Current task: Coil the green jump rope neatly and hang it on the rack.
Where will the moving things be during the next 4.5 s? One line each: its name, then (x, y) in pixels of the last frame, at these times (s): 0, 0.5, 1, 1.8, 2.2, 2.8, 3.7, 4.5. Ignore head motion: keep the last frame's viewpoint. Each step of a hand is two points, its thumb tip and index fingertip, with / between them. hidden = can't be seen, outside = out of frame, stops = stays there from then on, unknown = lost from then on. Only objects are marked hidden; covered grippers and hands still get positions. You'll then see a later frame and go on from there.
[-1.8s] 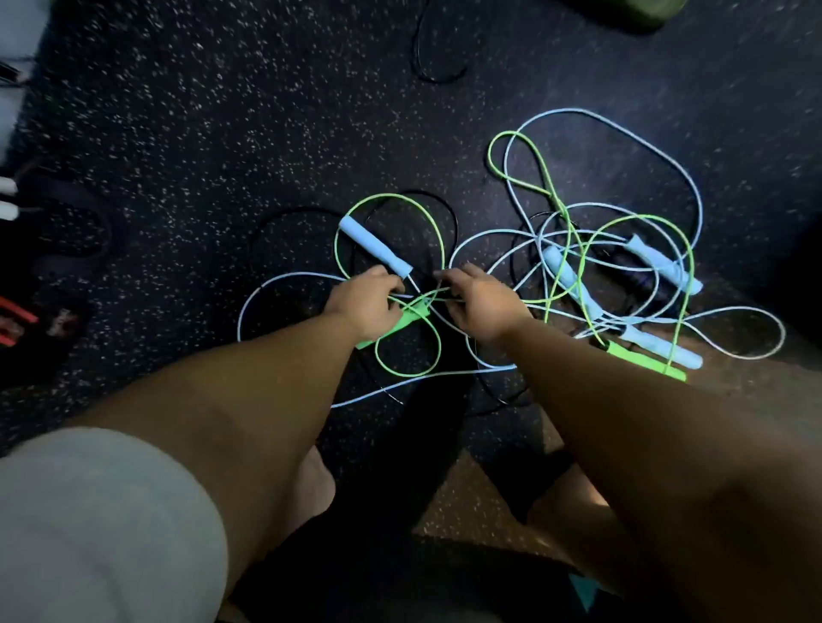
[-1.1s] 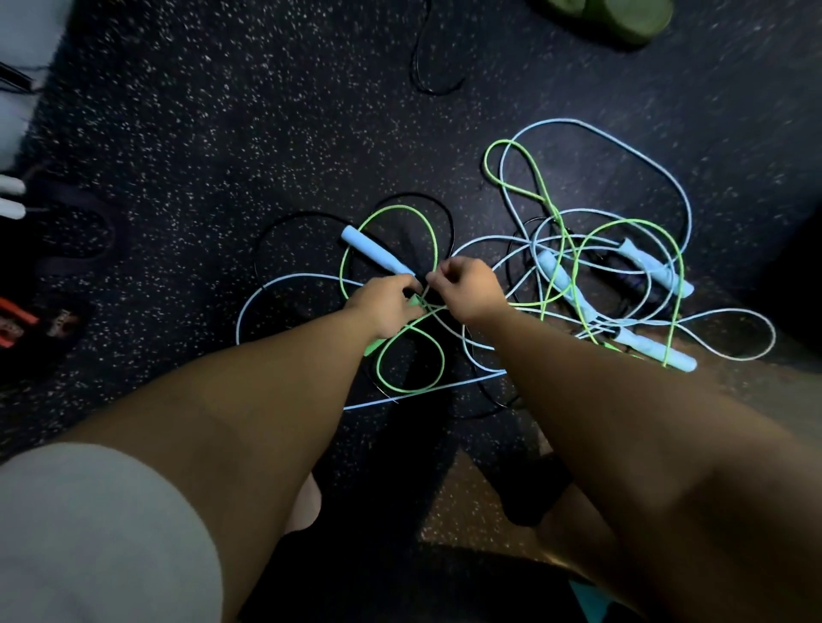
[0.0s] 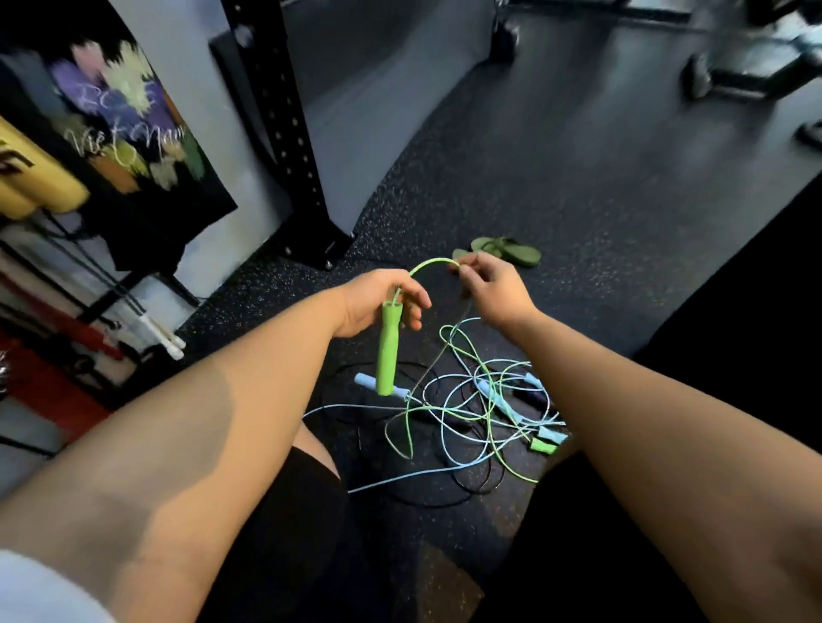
green jump rope: (424, 266) (432, 264) (436, 254) (402, 303) (392, 292) (434, 295) (418, 275) (435, 311)
left hand: (418, 293)/(427, 310) (408, 249)/(409, 273) (424, 221)/(416, 265) (373, 199)/(435, 243) (379, 212)/(427, 260) (412, 210)/(454, 307) (385, 206)/(455, 265) (416, 220)/(467, 315)
right hand: (462, 270)/(451, 270) (447, 279)/(452, 288) (448, 265)/(443, 270) (426, 320)/(430, 336) (421, 310)/(425, 320) (461, 261)/(487, 280) (440, 296)/(440, 303) (437, 282)/(459, 283)

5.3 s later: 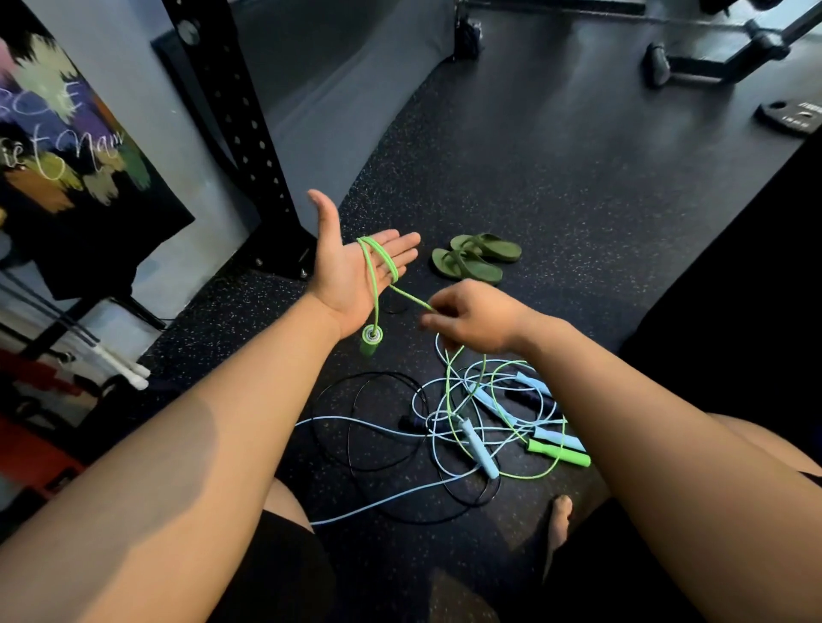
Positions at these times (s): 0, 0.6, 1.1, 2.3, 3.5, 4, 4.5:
green jump rope: (385, 272) (421, 332) (412, 286) (419, 323) (385, 277) (413, 315) (415, 275)
left hand: (320, 202)/(404, 239) (402, 230)/(454, 345) (330, 193)/(451, 277) (408, 233)/(444, 343) (334, 210)/(425, 262) (393, 225)/(439, 337) (327, 193)/(427, 259)
right hand: (423, 313)/(434, 326) (427, 314)/(448, 298) (429, 278)/(431, 317) (428, 308)/(459, 297) (419, 299)/(419, 310) (435, 291)/(463, 301) (444, 313)/(441, 347)

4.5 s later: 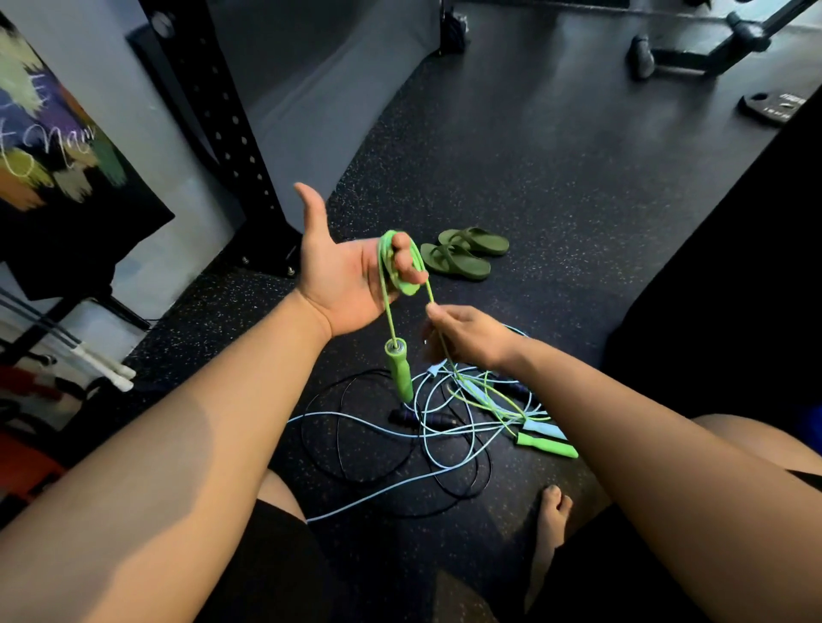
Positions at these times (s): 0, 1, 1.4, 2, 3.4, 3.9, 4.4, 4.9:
green jump rope: (396, 267) (406, 293) (404, 261) (364, 240) (370, 249) (405, 302) (406, 275) (378, 244)
left hand: (302, 185)/(405, 250) (370, 209)/(424, 294) (328, 192)/(420, 243) (305, 184)/(370, 213) (320, 188)/(359, 210) (396, 220)/(429, 305) (350, 193)/(407, 262) (306, 185)/(388, 218)
right hand: (427, 306)/(425, 339) (418, 257)/(445, 275) (418, 265)/(422, 292) (393, 294)/(401, 307) (416, 291)/(421, 306) (421, 256)/(442, 270) (424, 242)/(431, 284) (410, 297)/(417, 310)

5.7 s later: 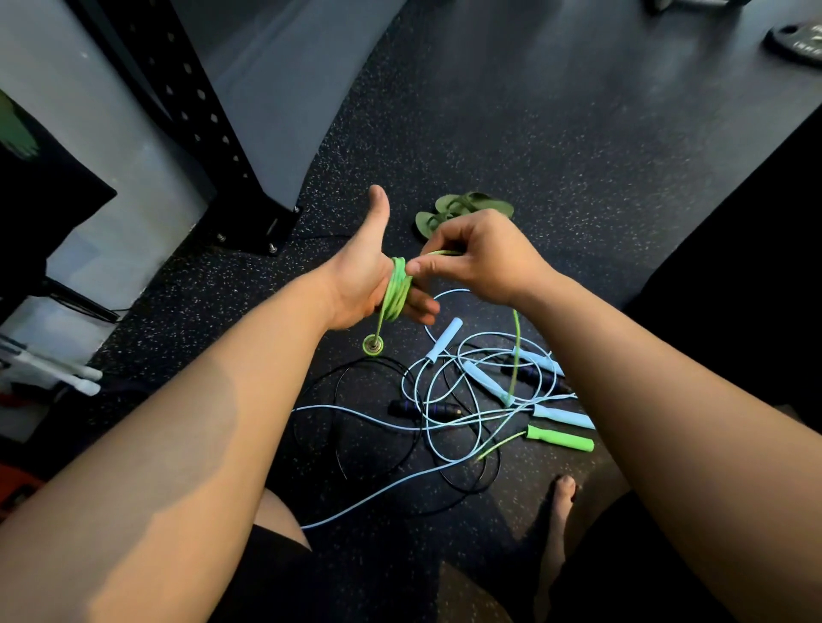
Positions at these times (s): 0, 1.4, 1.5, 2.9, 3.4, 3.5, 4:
green jump rope: (396, 292) (356, 223) (358, 233) (372, 246) (395, 281) (390, 287) (389, 237)
left hand: (382, 188)/(432, 302) (268, 160)/(375, 194) (285, 162)/(364, 203) (325, 169)/(379, 215) (375, 182)/(420, 297) (379, 182)/(416, 296) (288, 146)/(408, 222)
right hand: (409, 266)/(429, 269) (400, 285)/(406, 306) (391, 278)/(401, 303) (394, 279)/(409, 288) (403, 262)/(431, 253) (404, 262)/(432, 251) (418, 240)/(438, 274)

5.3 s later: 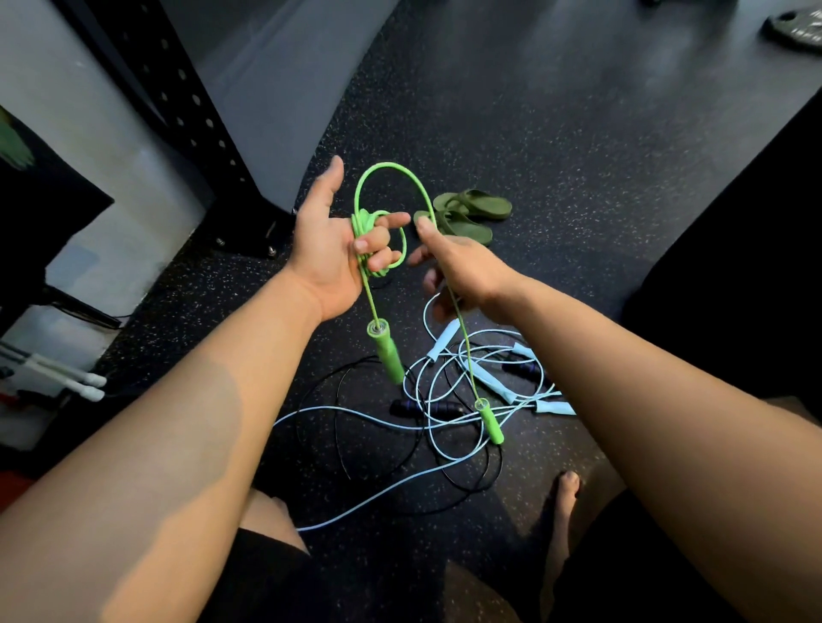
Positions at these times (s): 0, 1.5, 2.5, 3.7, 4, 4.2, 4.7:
green jump rope: (375, 239) (392, 237) (337, 238) (368, 228) (338, 223) (344, 237) (395, 301)
left hand: (341, 164)/(411, 230) (369, 172)/(389, 225) (264, 149)/(325, 180) (244, 145)/(376, 209) (222, 140)/(324, 152) (285, 151)/(330, 186) (379, 196)/(396, 301)
right hand: (419, 219)/(411, 268) (417, 221)/(420, 284) (376, 311)/(397, 324) (414, 277)/(434, 302) (398, 304)/(407, 321) (383, 293)/(406, 305) (391, 288)/(404, 266)

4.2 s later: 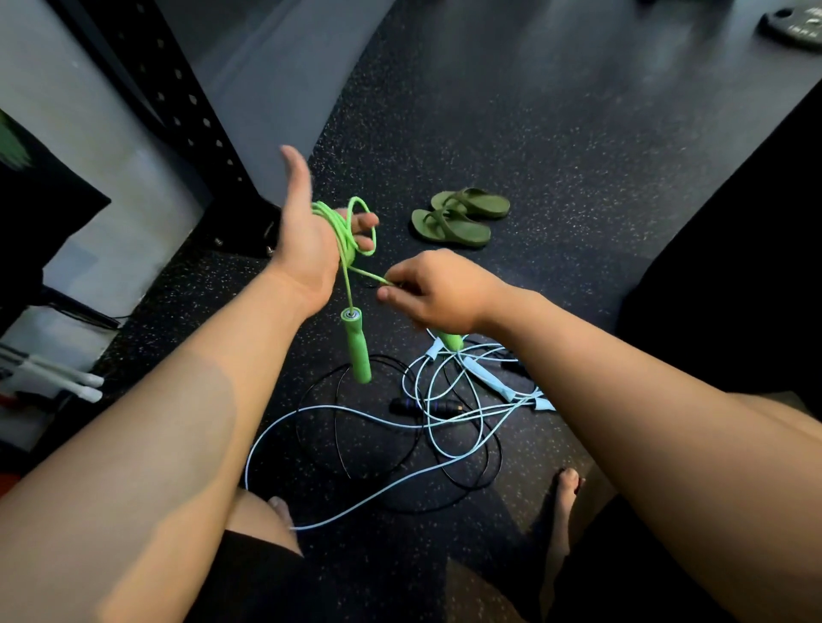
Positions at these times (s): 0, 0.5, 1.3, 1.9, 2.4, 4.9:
green jump rope: (342, 235) (393, 299) (377, 284) (392, 264) (379, 264) hidden
left hand: (281, 150)/(327, 185) (376, 194)/(394, 298) (357, 173)/(382, 288) (387, 202)/(398, 251) (361, 240)/(376, 235) unknown
right hand: (381, 291)/(404, 303) (389, 286)/(401, 263) (376, 263)/(387, 288) (396, 241)/(404, 262) (392, 270)/(392, 264) unknown

